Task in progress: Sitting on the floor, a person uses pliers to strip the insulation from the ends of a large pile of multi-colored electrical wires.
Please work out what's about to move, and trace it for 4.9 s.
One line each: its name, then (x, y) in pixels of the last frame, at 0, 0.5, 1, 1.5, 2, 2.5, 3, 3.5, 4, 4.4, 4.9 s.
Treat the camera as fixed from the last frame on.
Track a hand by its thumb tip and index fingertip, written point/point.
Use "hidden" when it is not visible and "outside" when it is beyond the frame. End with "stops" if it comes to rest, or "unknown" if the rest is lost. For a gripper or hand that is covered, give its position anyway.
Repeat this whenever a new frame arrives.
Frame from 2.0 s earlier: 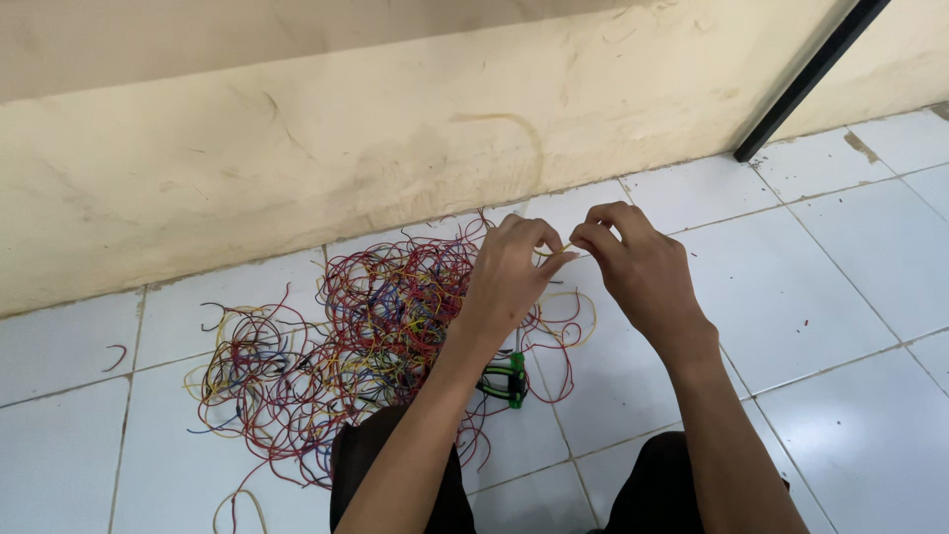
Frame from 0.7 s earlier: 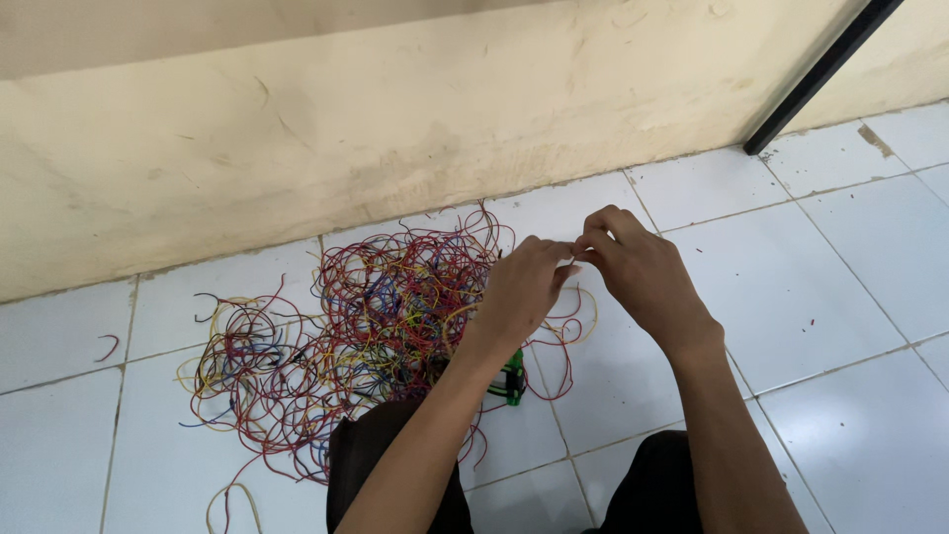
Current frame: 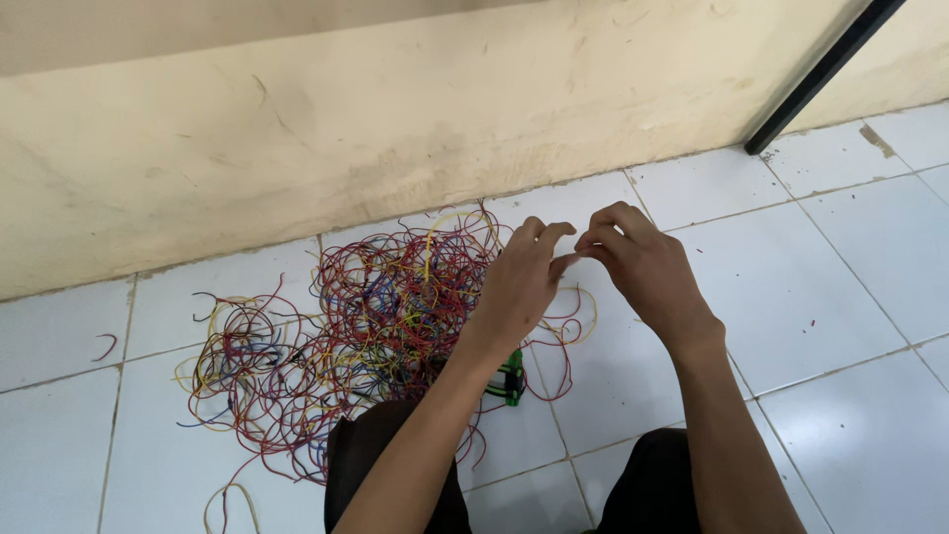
short yellow wire: (443, 218) (572, 254) (591, 327) (576, 262) (565, 257) (574, 299) (495, 265) (437, 346) (560, 256) (588, 338) (551, 319)
left hand: (575, 261)/(571, 244) (571, 259)/(557, 263) (571, 261)/(573, 257) (574, 269)/(573, 265) (569, 258)/(564, 235) (572, 277)/(568, 272) (572, 269)/(580, 265) (562, 264)/(551, 268) (566, 262)/(554, 264) (579, 254)/(567, 261) (566, 247)/(556, 248)
right hand: (585, 250)/(593, 251) (581, 241)/(591, 245) (585, 247)/(591, 249) (587, 252)/(593, 254) (580, 249)/(585, 251) (585, 258)/(588, 257) (583, 250)/(588, 250) (597, 232)/(599, 232) (578, 251)/(575, 245) (583, 238)/(585, 238) (585, 240)/(583, 230)

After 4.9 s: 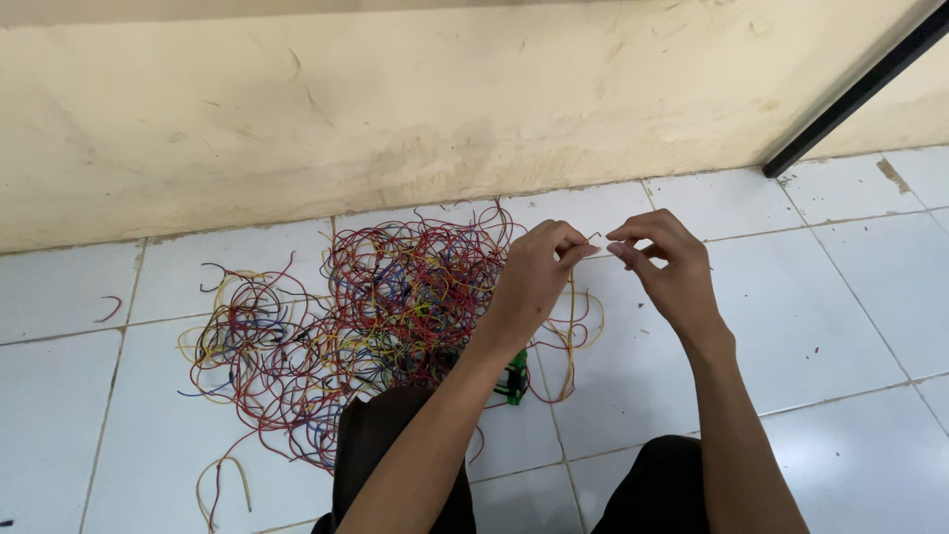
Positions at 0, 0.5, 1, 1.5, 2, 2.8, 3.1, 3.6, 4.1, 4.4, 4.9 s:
short yellow wire: (571, 319) (617, 319) (613, 335) (602, 329) (585, 350) (592, 353) (599, 351) (536, 358) (559, 361) (485, 357) (452, 278)
left hand: (593, 249)/(582, 249) (599, 256)/(591, 258) (597, 253)/(593, 252) (594, 251)/(591, 250) (605, 256)/(603, 254) (606, 259)/(602, 257) (605, 259)/(603, 257) (602, 260)/(603, 260) (598, 257)/(599, 255) (575, 251)/(576, 252) (579, 250)/(581, 253)
right hand: (612, 243)/(610, 234) (610, 244)/(607, 236) (610, 247)/(612, 243) (604, 243)/(605, 237) (614, 239)/(603, 240) (602, 237)/(599, 240) (603, 236)/(600, 241) (604, 233)/(597, 242) (602, 227)/(591, 238) (578, 228)/(568, 233) (582, 226)/(571, 237)

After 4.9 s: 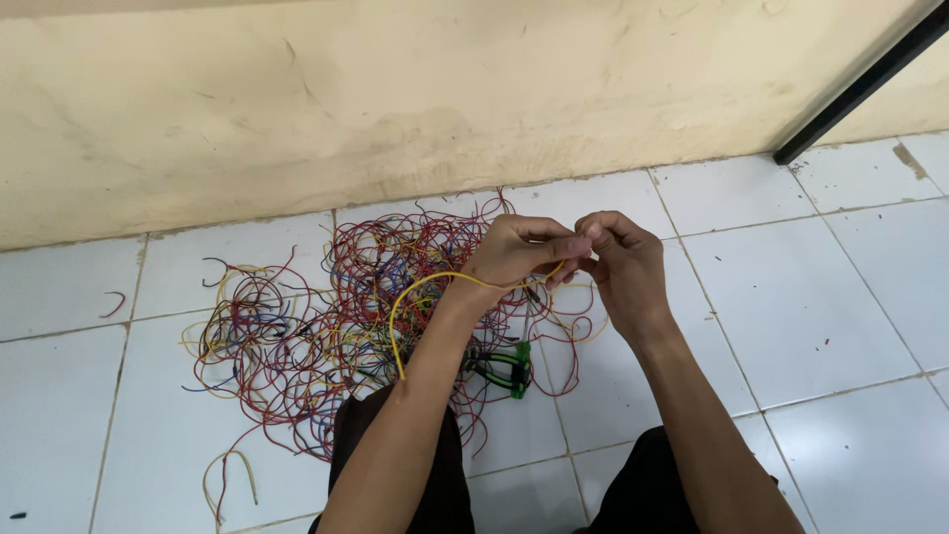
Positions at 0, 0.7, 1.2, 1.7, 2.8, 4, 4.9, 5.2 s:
short yellow wire: (452, 274) (459, 268) (465, 283) (498, 260) (515, 206) (553, 260) (562, 261) (561, 266)
left hand: (582, 245)/(585, 248) (585, 246)/(591, 256) (577, 243)/(577, 239) (575, 223)/(584, 205) (499, 205)/(513, 192) (547, 263)/(540, 264) (561, 267)/(571, 255) (560, 270)/(553, 269)
right hand: (586, 221)/(575, 232) (593, 222)/(586, 240) (585, 216)/(576, 231) (617, 210)/(600, 224) (579, 229)/(586, 204) (570, 262)/(576, 260) stops

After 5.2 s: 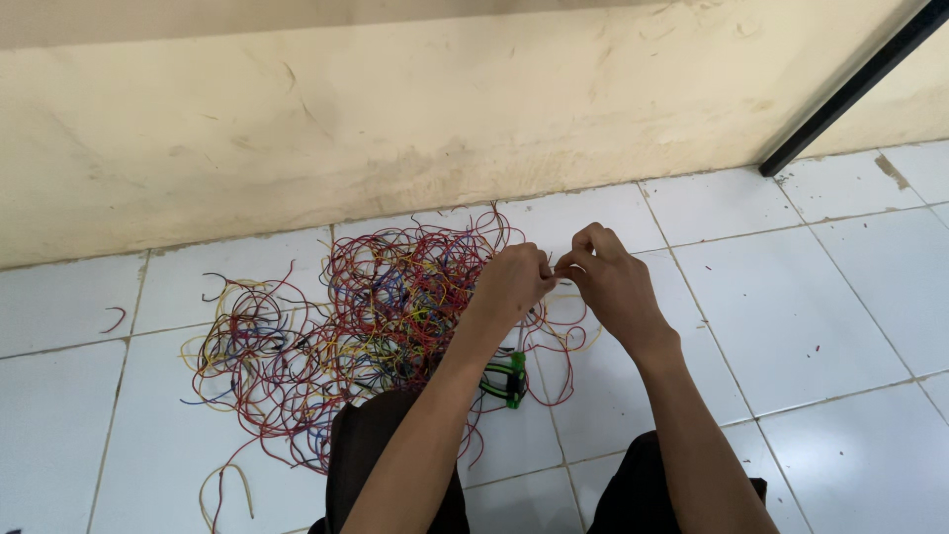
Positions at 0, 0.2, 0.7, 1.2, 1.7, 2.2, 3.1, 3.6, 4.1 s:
short yellow wire: (552, 276) (559, 270) (548, 273) (444, 315) (444, 311) (552, 270) (501, 222) (552, 263) (554, 267)
right hand: (563, 272)/(568, 273) (565, 270)/(568, 270) (563, 269)/(568, 269) (564, 267)/(568, 266) (565, 271)/(566, 266) (562, 266)/(575, 266) (574, 250)/(591, 262) (567, 251)/(582, 264) (568, 257)/(583, 268)

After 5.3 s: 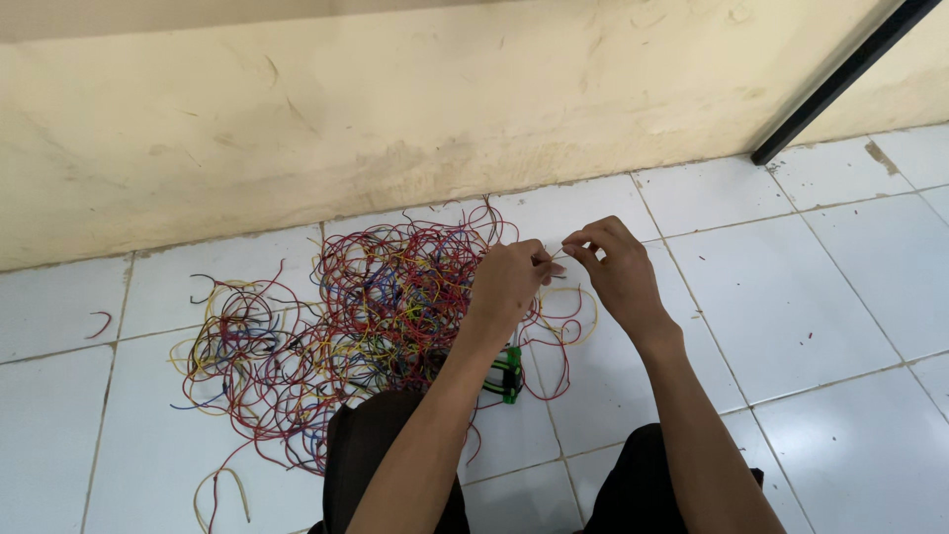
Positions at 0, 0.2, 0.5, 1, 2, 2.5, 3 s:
short yellow wire: (555, 255) (553, 257) (562, 259) (550, 261) (563, 255) (528, 223) (547, 262)
left hand: (559, 265)/(552, 263) (557, 266)/(553, 265) (552, 269)/(559, 267) (548, 276)/(542, 272) (557, 259)/(558, 259) (540, 260)/(531, 261) (550, 264)/(540, 266)
right hand: (566, 250)/(568, 245) (564, 250)/(565, 243) (569, 253)/(573, 253) (564, 260)/(571, 265) (579, 249)/(586, 257) (577, 247)/(584, 254) (559, 260)/(557, 254)

